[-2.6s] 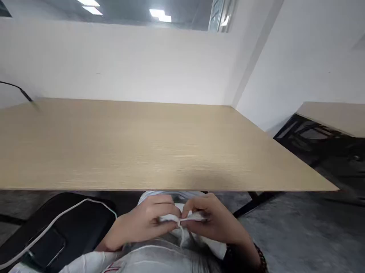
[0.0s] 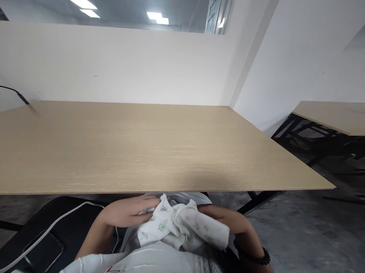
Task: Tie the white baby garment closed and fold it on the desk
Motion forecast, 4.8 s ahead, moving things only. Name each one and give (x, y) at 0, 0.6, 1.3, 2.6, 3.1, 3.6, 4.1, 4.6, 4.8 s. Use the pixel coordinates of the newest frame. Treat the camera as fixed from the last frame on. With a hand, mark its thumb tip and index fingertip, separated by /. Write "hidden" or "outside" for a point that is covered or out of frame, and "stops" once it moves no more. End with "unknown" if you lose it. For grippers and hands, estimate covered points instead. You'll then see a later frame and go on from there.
white patterned baby shirt: (180, 224) (185, 237) (175, 223) (180, 157) (180, 163) stops
left hand: (155, 216)/(164, 217) (168, 233)/(186, 215) (147, 190)/(142, 196) (161, 134)/(156, 135) (178, 165)/(178, 163) (176, 151)/(177, 153) (174, 151)/(171, 150) (175, 146)/(173, 146) (178, 144)/(176, 142)
right hand: (202, 226)/(197, 228) (227, 269)/(204, 231) (213, 210)/(202, 203) (191, 131)/(198, 138) (186, 159)/(182, 157) (189, 143)/(187, 144) (184, 149)/(187, 150) (183, 142)/(184, 143) (181, 143)/(180, 143)

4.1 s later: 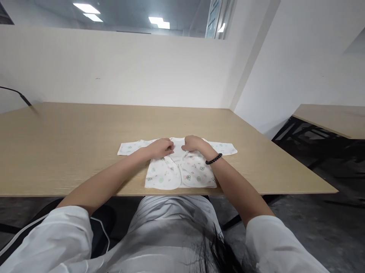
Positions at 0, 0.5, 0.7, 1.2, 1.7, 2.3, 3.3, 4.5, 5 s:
left hand: (175, 153)/(171, 153) (176, 148)/(174, 148) (178, 146)/(177, 145) (177, 148)/(176, 146) (176, 148)/(174, 144) (175, 149)/(173, 144) (173, 148)/(172, 149) (174, 157)/(174, 159) (174, 155)/(172, 158)
right hand: (184, 151)/(188, 152) (184, 145)/(184, 145) (182, 146)/(181, 145) (179, 146)/(179, 147) (179, 150)/(179, 150) (180, 151)/(179, 151) (178, 157)/(181, 157) stops

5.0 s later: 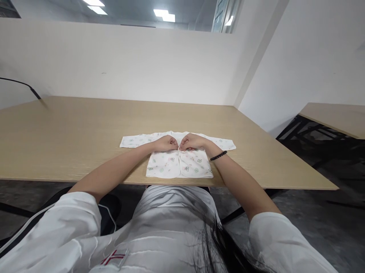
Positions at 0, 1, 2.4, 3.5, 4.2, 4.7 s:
white patterned baby shirt: (180, 157) (179, 158) (179, 159) (177, 157) (178, 156) (176, 115)
left hand: (177, 149)/(175, 152) (181, 160)/(176, 158) (179, 161)/(173, 160) (178, 148)/(175, 148) (151, 142)/(152, 136) (129, 112)/(133, 113)
right hand: (181, 151)/(182, 151) (185, 158)/(186, 157) (182, 161)/(181, 159) (186, 175)/(189, 170) (206, 140)/(205, 136) (220, 116)/(217, 117)

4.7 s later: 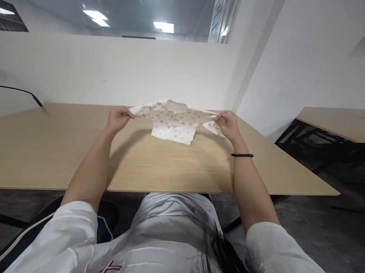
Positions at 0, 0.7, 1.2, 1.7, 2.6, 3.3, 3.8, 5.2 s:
white patterned baby shirt: (175, 121) (173, 154) (175, 155) (175, 156) (175, 167) (180, 171) (179, 161) (178, 163)
left hand: (129, 118)/(133, 119) (124, 157)/(122, 153) (121, 161)/(118, 152) (137, 147)/(139, 141) (158, 200)/(164, 177) (151, 173)/(156, 174) (162, 170)/(155, 149) (155, 176)/(150, 156)
right hand: (218, 122)/(215, 123) (230, 160)/(235, 165) (206, 146)/(209, 136) (199, 169)/(193, 165) (196, 194)/(190, 171) (211, 178)/(206, 177) (205, 162)/(210, 152) (204, 175)/(206, 161)

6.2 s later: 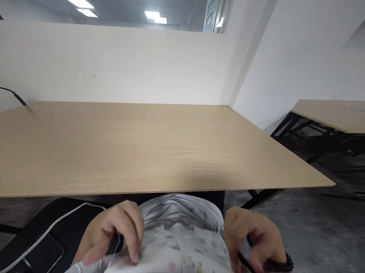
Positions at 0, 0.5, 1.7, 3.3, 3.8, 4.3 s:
white patterned baby shirt: (180, 250) (175, 254) (175, 225) (167, 236) (159, 236) (158, 237)
left hand: (102, 257)/(140, 255) (177, 245)/(186, 242) (178, 203)/(183, 201) (190, 240)/(182, 229) (189, 258)/(189, 243) (190, 259)/(181, 244)
right hand: (217, 218)/(210, 206) (188, 236)/(188, 235) (190, 200)/(190, 201) (189, 224)/(187, 229) (192, 247)/(195, 250) (186, 240)/(187, 243)

